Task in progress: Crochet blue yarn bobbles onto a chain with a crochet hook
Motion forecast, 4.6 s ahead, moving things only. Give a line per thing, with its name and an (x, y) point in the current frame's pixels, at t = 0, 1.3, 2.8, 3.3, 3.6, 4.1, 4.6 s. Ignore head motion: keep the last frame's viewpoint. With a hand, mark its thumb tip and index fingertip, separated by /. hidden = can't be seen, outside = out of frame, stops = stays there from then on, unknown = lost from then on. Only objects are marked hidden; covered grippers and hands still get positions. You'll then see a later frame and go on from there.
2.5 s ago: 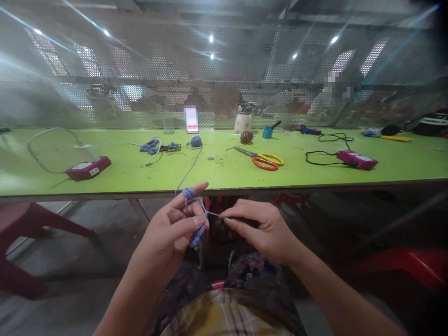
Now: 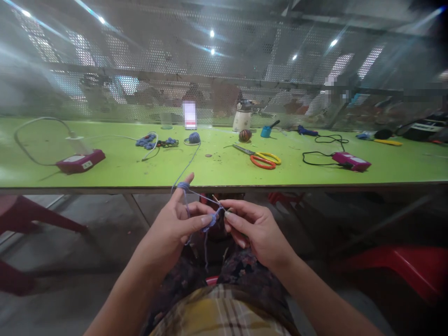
blue yarn crochet piece: (212, 220) (211, 220) (216, 214) (217, 221) (220, 226) stops
left hand: (218, 217)/(192, 178) (214, 220)/(210, 189) (221, 217)/(211, 182) (217, 220)/(212, 190) (221, 229)/(220, 196) (220, 228)/(218, 199) (218, 225)/(213, 202)
right hand: (225, 216)/(217, 205) (228, 223)/(220, 218) (233, 210)/(227, 202) (225, 219)/(224, 220) (225, 218)/(227, 224) (222, 221)/(226, 228) (222, 220)/(226, 227)

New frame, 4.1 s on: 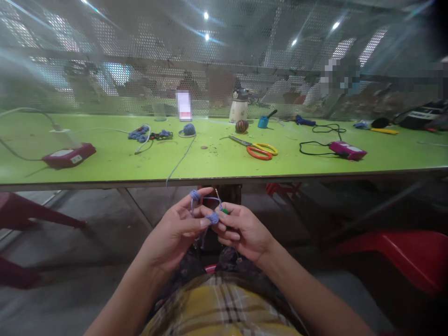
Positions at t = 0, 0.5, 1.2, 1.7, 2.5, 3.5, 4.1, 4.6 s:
green-handled crochet hook: (224, 210) (224, 208) (232, 208) (233, 215) (233, 211) (235, 212) (224, 222) (224, 228)
blue yarn crochet piece: (214, 218) (212, 215) (217, 222) (215, 230) (209, 222) (209, 224) (206, 226) (206, 227)
left hand: (214, 219)/(212, 191) (212, 216)/(208, 193) (213, 219)/(211, 193) (212, 230)/(210, 189) (208, 221)/(206, 190) (208, 220)/(203, 181) (205, 225)/(208, 186) (206, 225)/(208, 195)
right hand: (216, 212)/(221, 219) (216, 211)/(221, 218) (220, 216)/(221, 219) (233, 222)/(218, 213) (231, 218)/(216, 206) (235, 219)/(219, 210) (234, 225)/(209, 224) (234, 232)/(210, 233)

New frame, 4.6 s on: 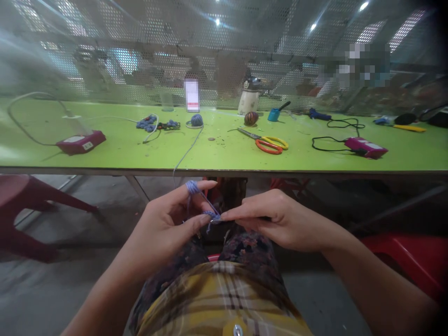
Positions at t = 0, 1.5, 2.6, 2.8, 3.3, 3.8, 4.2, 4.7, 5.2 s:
green-handled crochet hook: (231, 219) hidden hidden hidden hidden (237, 212) (242, 217) (237, 213) (233, 215)
blue yarn crochet piece: (214, 217) (218, 227) (217, 222) (217, 216) (213, 200) (215, 210) (215, 216) stops
left hand: (213, 215)/(216, 185) (220, 223)/(220, 187) (218, 217)/(217, 194) (216, 214)/(215, 193) (213, 211)/(203, 183) (215, 208)/(191, 169) (214, 205)/(206, 179) (216, 210)/(216, 192) (221, 213)/(212, 177)
right hand: (241, 224)/(217, 223) (249, 226)/(223, 225) (254, 225)/(225, 220) (253, 223)/(225, 214) (223, 208)/(213, 199) (238, 216)/(228, 211) (242, 221)/(235, 224) (231, 218)/(227, 220) (226, 220)/(225, 224)

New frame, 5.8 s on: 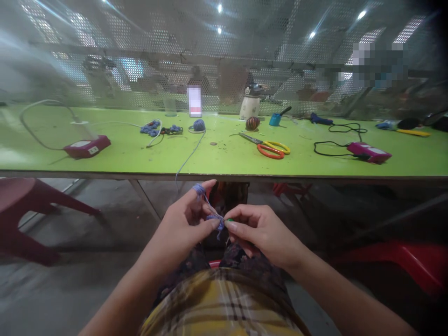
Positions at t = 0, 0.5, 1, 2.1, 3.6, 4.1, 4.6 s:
green-handled crochet hook: (230, 220) (230, 222) (238, 227) (245, 229) (231, 225) (226, 225) (225, 222)
blue yarn crochet piece: (218, 223) (213, 221) (219, 234) (219, 234) (219, 228) (218, 231) (214, 230)
left hand: (221, 218)/(214, 182) (225, 222)/(213, 183) (227, 236)/(216, 186) (228, 236)/(227, 197) (218, 227)/(217, 209) (218, 231)/(218, 207) (211, 228)/(211, 205)
right hand: (223, 224)/(224, 228) (224, 227)/(225, 232) (233, 234)/(234, 235) (245, 234)/(240, 235) (224, 233)/(224, 233) stops

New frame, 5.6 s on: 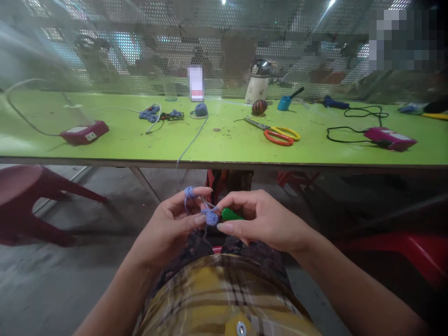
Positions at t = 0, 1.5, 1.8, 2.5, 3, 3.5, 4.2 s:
green-handled crochet hook: (227, 214) (216, 208) (211, 202) (220, 204) (218, 209) stops
blue yarn crochet piece: (211, 217) (203, 211) (203, 214) (210, 212) (207, 215) stops
left hand: (211, 216)/(209, 192) (201, 216)/(202, 192) (201, 215)/(202, 190) (211, 213)/(203, 192) (211, 213)/(204, 193) (206, 225)/(208, 202) (204, 221)/(207, 204)
right hand: (216, 228)/(214, 221) (211, 219)/(215, 218) (210, 210)/(205, 203) (214, 209)/(215, 211) (211, 220)/(213, 218) (212, 221)/(215, 219) (211, 219)/(217, 220)

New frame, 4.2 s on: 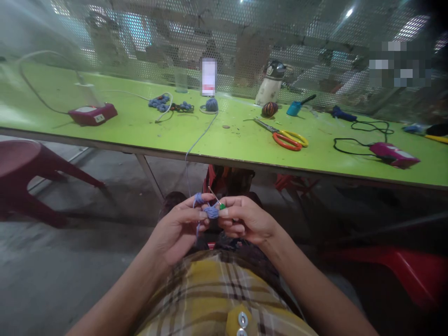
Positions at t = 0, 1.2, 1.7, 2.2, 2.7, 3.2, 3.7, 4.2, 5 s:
green-handled crochet hook: (222, 206) (222, 211) (224, 214) (229, 212) (231, 216) (229, 218) (225, 216) (223, 216) (243, 223)
blue yarn crochet piece: (212, 212) (213, 218) (212, 219) (216, 221) (218, 223) (218, 221) (215, 217) (214, 216) (213, 229)
left hand: (210, 215)/(213, 198) (209, 227)/(213, 204) (208, 220)/(218, 199) (216, 223)/(218, 200) (221, 222)/(216, 173) (220, 221)/(209, 169) (218, 214)/(209, 178) (219, 211)/(206, 178) (218, 223)/(219, 184)
right hand: (217, 213)/(222, 215) (218, 218)/(222, 220) (216, 225)/(219, 222) (226, 219)/(217, 211) (228, 222)/(217, 217) (225, 222)/(214, 217) (219, 219)/(218, 215) (219, 216)/(221, 214) (246, 228)/(239, 228)

